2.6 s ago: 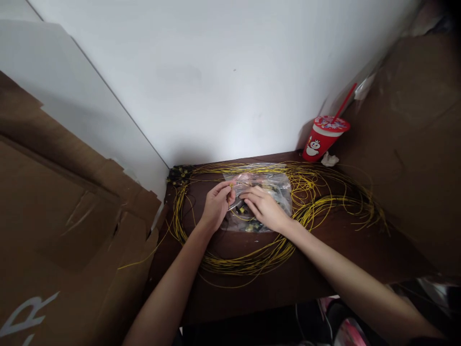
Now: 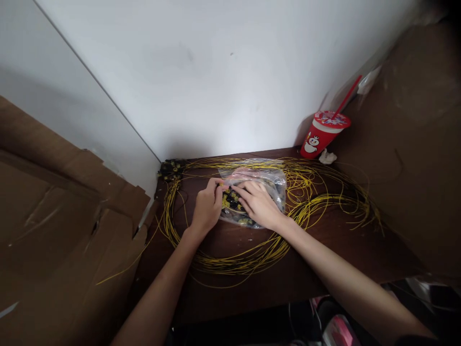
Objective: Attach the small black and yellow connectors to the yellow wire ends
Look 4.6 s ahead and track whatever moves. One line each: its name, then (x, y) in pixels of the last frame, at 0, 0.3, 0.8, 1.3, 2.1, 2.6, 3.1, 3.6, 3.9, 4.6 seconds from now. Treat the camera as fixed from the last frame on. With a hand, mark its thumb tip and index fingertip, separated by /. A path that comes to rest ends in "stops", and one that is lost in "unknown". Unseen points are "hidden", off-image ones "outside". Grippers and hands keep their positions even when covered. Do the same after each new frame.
single yellow wire: (226, 184) (228, 185) (229, 186) (235, 187) (245, 194) stops
left hand: (221, 187)/(226, 183) (222, 188)/(227, 185) (224, 189)/(229, 185) (231, 191)/(237, 187) (241, 197)/(243, 194) (242, 200)/(244, 197) (243, 201)/(240, 195) (245, 201)/(240, 197) (247, 204)/(240, 200) (241, 197)/(240, 193)
right hand: (241, 198)/(231, 190) (240, 200)/(229, 194) (241, 197)/(233, 193) (244, 196)/(240, 199) (245, 194)/(242, 193) stops

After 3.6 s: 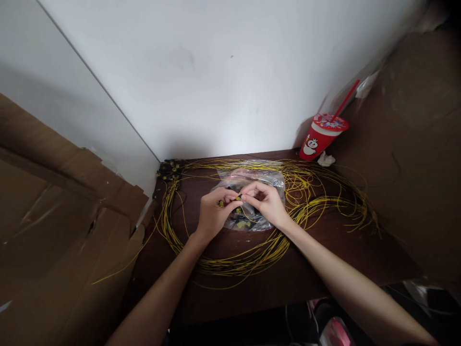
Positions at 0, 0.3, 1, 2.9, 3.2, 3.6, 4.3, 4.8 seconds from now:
single yellow wire: (243, 196) (243, 197) (244, 195) (279, 136) (265, 160) (255, 160) hidden hidden
small black and yellow connector: (239, 197) (239, 199) (237, 194) (173, 161) (171, 162) hidden hidden hidden
left hand: (243, 202)/(239, 199) (246, 205)/(239, 201) (239, 198)/(239, 194) (171, 158)/(175, 158) (169, 158)/(170, 159) (179, 155)/(181, 154) (221, 171)/(225, 158) (214, 169)/(217, 169)
right hand: (241, 197)/(242, 196) (241, 198)/(240, 196) (240, 195)/(241, 196) (376, 115)/(383, 116) (333, 149)/(334, 153) (289, 159)/(289, 156) (231, 166)/(230, 163) (226, 168)/(228, 165)

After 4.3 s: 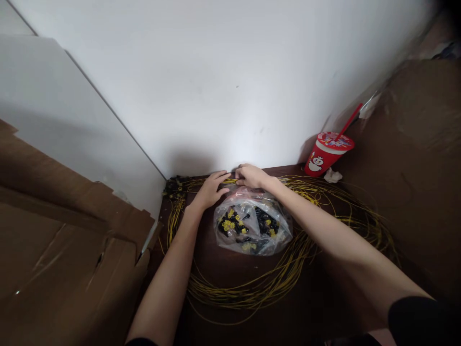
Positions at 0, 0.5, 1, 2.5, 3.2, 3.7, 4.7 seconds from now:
bundle of yellow wires with connectors: (256, 181) (254, 183) (255, 185) (255, 184) (255, 182) (255, 178) (268, 185)
left hand: (227, 188)/(231, 175) (221, 186)/(223, 186) (223, 193)/(222, 193) (221, 188)/(221, 190) (219, 184)/(222, 182) (223, 181)/(223, 187) (221, 187)/(216, 197)
right hand: (237, 182)/(236, 180) (232, 185)/(234, 182) (235, 187)/(233, 189) (232, 189)/(232, 186) (235, 187)/(233, 186) (237, 182)/(242, 185) (349, 173)/(358, 181)

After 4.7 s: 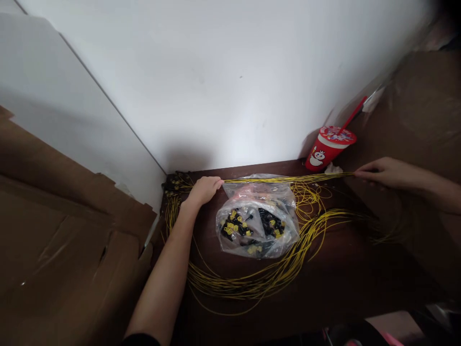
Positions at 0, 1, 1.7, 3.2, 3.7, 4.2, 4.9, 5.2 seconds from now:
bundle of plain yellow wires: (267, 279) (267, 279) (310, 302) (286, 323) stops
single yellow wire: hidden hidden hidden (196, 198) (238, 207) (245, 208) (233, 220) (232, 228)
left hand: (223, 181)/(218, 192) (248, 196)/(250, 193) (329, 330)/(301, 278) (193, 199)/(200, 190) (240, 208)/(249, 191) (244, 209)/(245, 195) (209, 207)/(209, 196) (211, 199)/(219, 194)
right hand: (350, 167)/(359, 175) (309, 263)/(294, 248) (323, 298)/(318, 297) (233, 240)/(231, 245) (241, 217)/(239, 205) (251, 206)/(252, 204) (256, 208)/(253, 205) (259, 210)/(258, 206)

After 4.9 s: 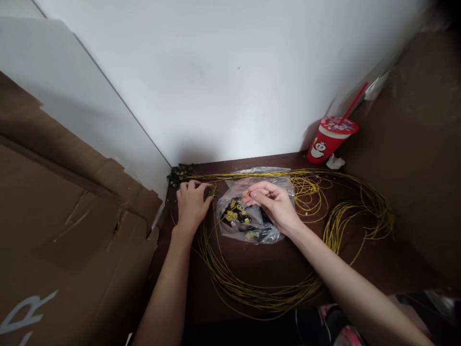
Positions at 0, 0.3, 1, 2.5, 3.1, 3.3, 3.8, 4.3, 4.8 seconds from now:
single yellow wire: (229, 205) (228, 211) (261, 201) (309, 199) (261, 184) (270, 183) (265, 178) (254, 190) (253, 188)
left hand: (210, 196)/(210, 187) (210, 188)/(218, 184) (238, 233)/(243, 245) (258, 235)/(263, 246) (263, 188)/(263, 198) (257, 189)/(263, 194) (249, 192)/(247, 204) (250, 190)/(253, 197) (249, 189)/(249, 187)
right hand: (251, 193)/(249, 191) (253, 195)/(252, 191) (291, 169)/(289, 163) unknown

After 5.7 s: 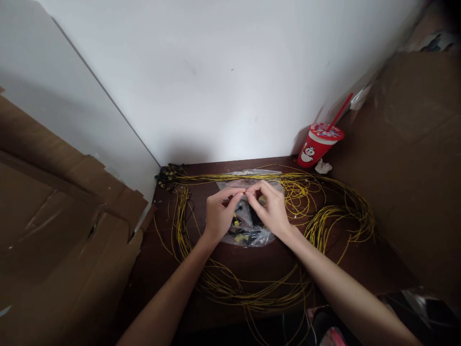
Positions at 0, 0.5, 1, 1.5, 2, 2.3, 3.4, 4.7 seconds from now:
small black connector: hidden hidden hidden hidden (238, 206) (238, 191) (242, 193) (242, 194)
left hand: (242, 194)/(247, 191) (244, 195)/(249, 191) (243, 194)/(244, 195) (241, 202)/(243, 204) (239, 207)/(240, 208) (235, 195)/(238, 193) (242, 196)/(245, 193) (244, 197)/(247, 194)

